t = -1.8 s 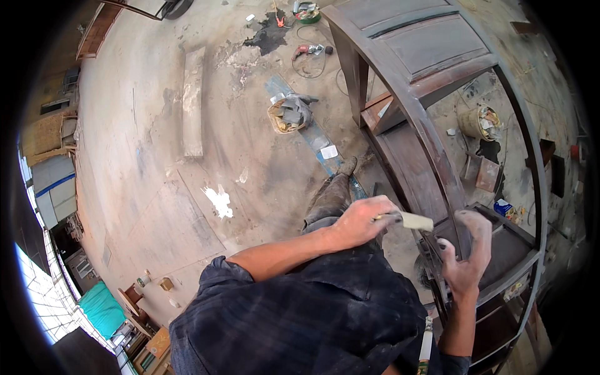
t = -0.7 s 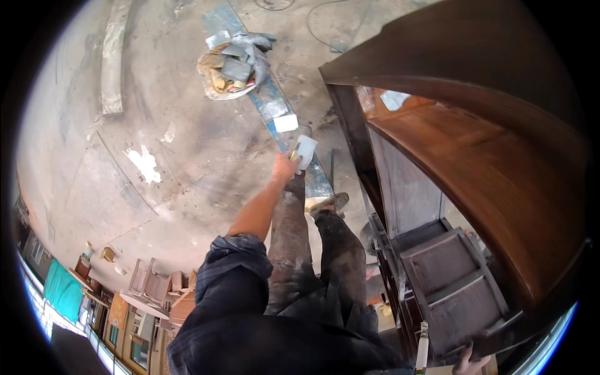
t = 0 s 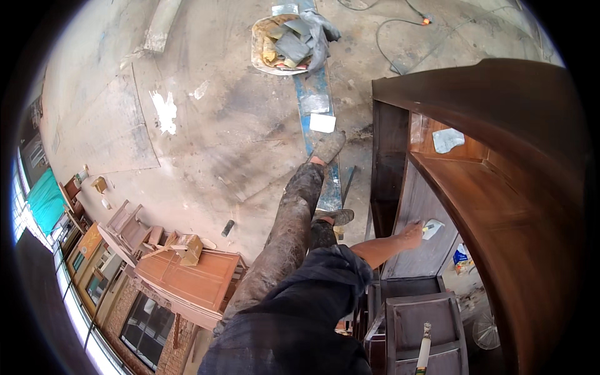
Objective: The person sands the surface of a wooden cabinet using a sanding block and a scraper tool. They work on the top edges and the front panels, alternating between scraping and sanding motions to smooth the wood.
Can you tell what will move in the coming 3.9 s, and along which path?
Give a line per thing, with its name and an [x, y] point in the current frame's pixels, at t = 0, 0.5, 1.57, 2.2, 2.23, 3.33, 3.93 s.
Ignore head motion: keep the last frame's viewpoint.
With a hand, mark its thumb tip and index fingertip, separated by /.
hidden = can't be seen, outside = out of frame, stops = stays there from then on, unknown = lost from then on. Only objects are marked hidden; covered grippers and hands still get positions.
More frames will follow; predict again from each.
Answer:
bucket of sandpaper scraps and rags: [288, 44] [288, 44] [310, 74] [318, 76] stops
folded sandpaper sheet: hidden hidden hidden hidden hidden [310, 101] [313, 130]
left hand: [417, 232]/[418, 228] [315, 78]/[315, 68] [328, 100]/[333, 90] [320, 101]/[322, 93] [319, 101]/[322, 94] [304, 98]/[306, 90] [306, 132]/[298, 115]

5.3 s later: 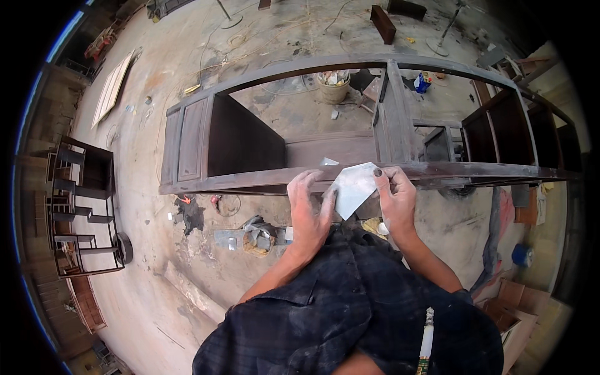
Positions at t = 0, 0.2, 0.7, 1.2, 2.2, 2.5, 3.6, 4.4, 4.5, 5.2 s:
folded sandpaper sheet: [353, 187] [361, 190] [355, 213] [362, 227] [397, 216] [393, 217] [434, 173] [459, 176] [402, 179] [482, 172]
left hand: [335, 193]/[326, 177] [357, 206]/[357, 184] [347, 199]/[354, 194] [354, 210]/[359, 211] [391, 198]/[391, 205] [388, 199]/[390, 206] [314, 142]/[304, 151] [313, 141]/[305, 151] [313, 141]/[306, 150] [303, 140]/[297, 148]
right hand: [374, 174]/[373, 179] [370, 184]/[371, 184] [365, 216]/[378, 189] [376, 223]/[377, 201] [410, 213]/[410, 189] [395, 226]/[402, 191] [441, 187]/[447, 162] [436, 191]/[449, 168] [405, 196]/[414, 171] [481, 186]/[489, 167]

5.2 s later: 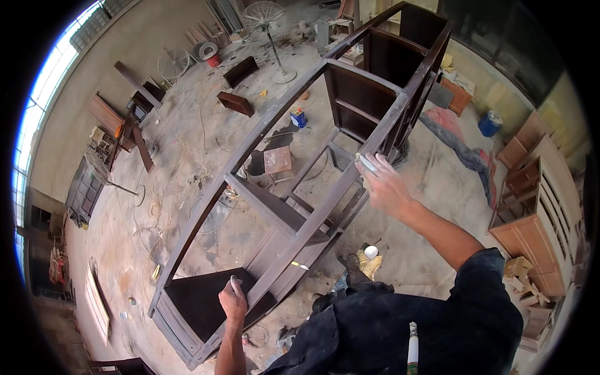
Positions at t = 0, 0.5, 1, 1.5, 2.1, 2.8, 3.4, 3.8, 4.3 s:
folded sandpaper sheet: [366, 165] [410, 105] [387, 128] [391, 126] [315, 237] [284, 201] [265, 195] [250, 178] [259, 173]
left hand: [235, 277]/[240, 282] [231, 281]/[238, 289] [229, 283]/[237, 291] [233, 278]/[241, 287] [243, 273]/[248, 281] [243, 273]/[249, 283] [240, 278]/[246, 289] [238, 281]/[244, 291] [233, 287]/[243, 298]
right hand: [376, 174]/[367, 154] [407, 122]/[400, 103] [397, 136]/[386, 122] [389, 144]/[374, 133] [320, 252]/[306, 232] [292, 214]/[277, 199] [276, 200]/[255, 191] [262, 183]/[244, 180] [259, 174]/[247, 172]

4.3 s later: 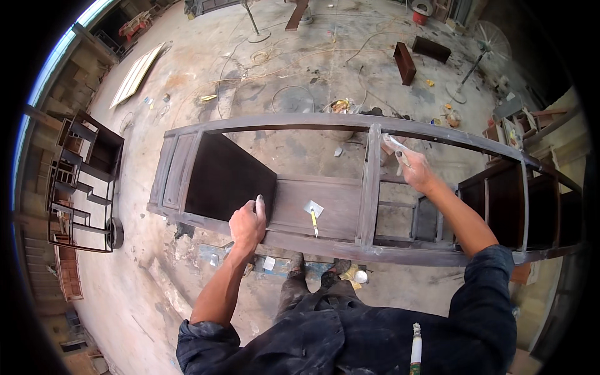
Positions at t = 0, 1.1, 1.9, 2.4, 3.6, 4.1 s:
folded sandpaper sheet: [396, 150] [384, 149] [376, 251] [370, 243] [383, 182] [378, 147]
right hand: [395, 152]/[388, 136] [398, 165]/[376, 159] [381, 270]/[364, 242] [378, 263]/[361, 237] [393, 211]/[372, 188] [378, 157]/[371, 135]

